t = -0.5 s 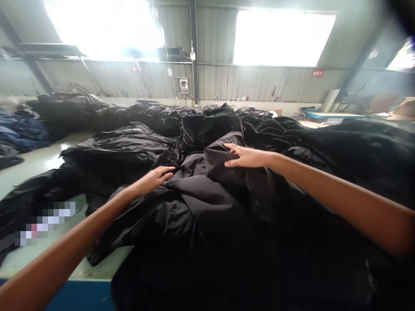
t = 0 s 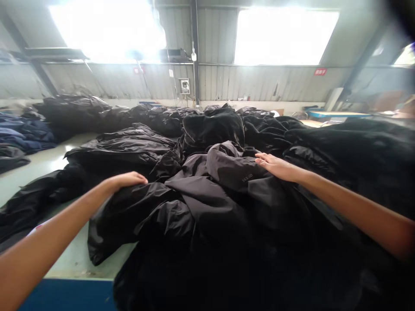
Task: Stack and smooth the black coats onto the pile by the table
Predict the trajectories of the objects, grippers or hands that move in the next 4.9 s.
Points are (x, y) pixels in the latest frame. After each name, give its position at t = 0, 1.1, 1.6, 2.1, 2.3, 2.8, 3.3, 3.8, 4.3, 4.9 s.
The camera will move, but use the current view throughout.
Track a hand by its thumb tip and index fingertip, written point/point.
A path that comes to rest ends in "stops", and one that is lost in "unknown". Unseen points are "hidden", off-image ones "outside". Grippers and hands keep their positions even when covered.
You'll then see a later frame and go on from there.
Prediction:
black fur-lined coat: (217, 203) (246, 202) (243, 202) (228, 206) (226, 204) (230, 206) (224, 218) (203, 237) (204, 232) (187, 221)
left hand: (154, 180)/(148, 184) (226, 171)/(229, 157) (231, 179)/(225, 155) unknown
right hand: (255, 158)/(252, 154) (294, 179)/(292, 183) unknown

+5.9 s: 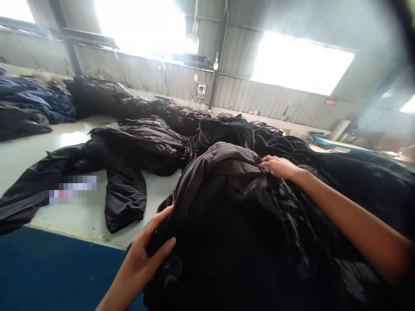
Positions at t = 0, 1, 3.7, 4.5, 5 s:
black fur-lined coat: (224, 216) (241, 212) (226, 192) (239, 213) (241, 213)
left hand: (173, 231)/(170, 208) (280, 296)/(294, 248) unknown
right hand: (271, 167)/(255, 163) (287, 170)/(273, 167) (232, 156)/(229, 156) (285, 218)/(282, 194) (273, 222)/(265, 209)

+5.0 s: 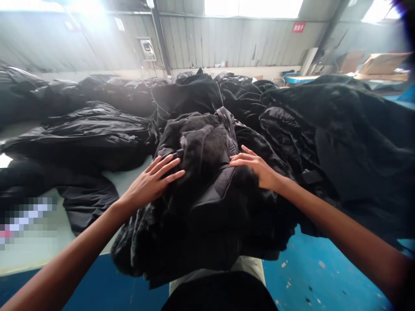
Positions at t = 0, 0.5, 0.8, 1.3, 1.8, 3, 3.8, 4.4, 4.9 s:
black fur-lined coat: (207, 181) (211, 136) (205, 83) (207, 150) (205, 144) (206, 148) (209, 153) (208, 140) (205, 136)
left hand: (164, 181)/(183, 173) (148, 150)/(159, 127) (161, 102)/(154, 90) (179, 120)/(181, 126) (203, 117)/(201, 99) (204, 147)/(202, 125) (158, 162)/(160, 141) (176, 140)/(175, 130) (153, 46)/(141, 32)
right hand: (238, 178)/(228, 170) (247, 103)/(227, 107) (258, 45)/(235, 72) (239, 124)/(238, 123) (203, 125)/(210, 106) (212, 143)/(212, 130) (256, 144)/(265, 124) (250, 138)/(242, 132) (245, 53)/(242, 54)

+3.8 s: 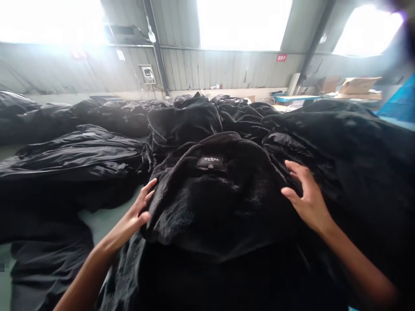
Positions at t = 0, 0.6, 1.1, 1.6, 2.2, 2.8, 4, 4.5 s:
black fur-lined coat: (217, 203) (216, 189) (212, 182) (212, 222) (235, 228) (224, 230) (227, 219) (219, 196)
left hand: (148, 220)/(153, 183) (175, 192)/(173, 177) (146, 83)/(134, 65) (154, 202)/(165, 200) (165, 233)/(155, 195) (183, 176)/(181, 155) (143, 238)/(135, 226) (215, 142)/(214, 134)
right hand: (278, 190)/(284, 162) (271, 185)/(260, 176) (262, 88)/(254, 88) (258, 188)/(252, 193) (312, 200)/(301, 187) (254, 171)/(256, 151) (311, 203)/(303, 185) (217, 144)/(214, 137)

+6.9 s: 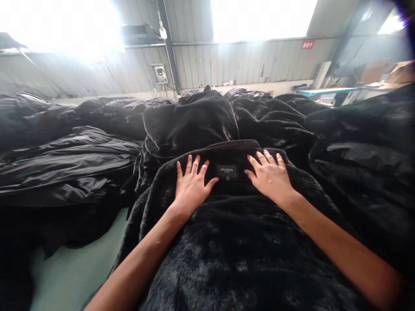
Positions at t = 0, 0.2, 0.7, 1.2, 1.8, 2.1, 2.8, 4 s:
black fur-lined coat: (230, 233) (228, 237) (212, 230) outside hidden hidden hidden hidden
black fur-lined coat: (71, 160) (71, 160) (71, 160) (71, 160) (71, 160) (71, 160) (71, 160) (62, 200)
right hand: (246, 169)/(248, 156) (244, 170)/(245, 157) (228, 190)/(222, 167) (225, 198)/(219, 178) outside/(133, 291) outside (10, 232)/(12, 211) (76, 229)/(77, 231)

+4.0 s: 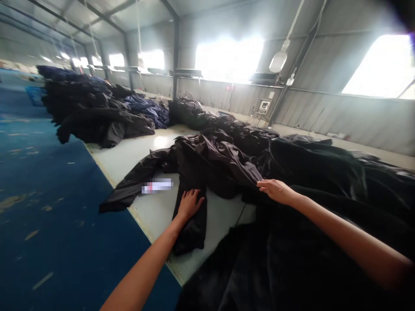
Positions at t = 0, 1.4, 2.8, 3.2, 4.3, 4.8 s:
black fur-lined coat: (217, 164) (234, 170) outside outside (356, 254) (340, 255)
left hand: (203, 198)/(201, 191) (243, 164)/(247, 163) outside outside outside (304, 219)/(301, 222)
right hand: (262, 189)/(256, 189) (271, 201)/(276, 179) unknown

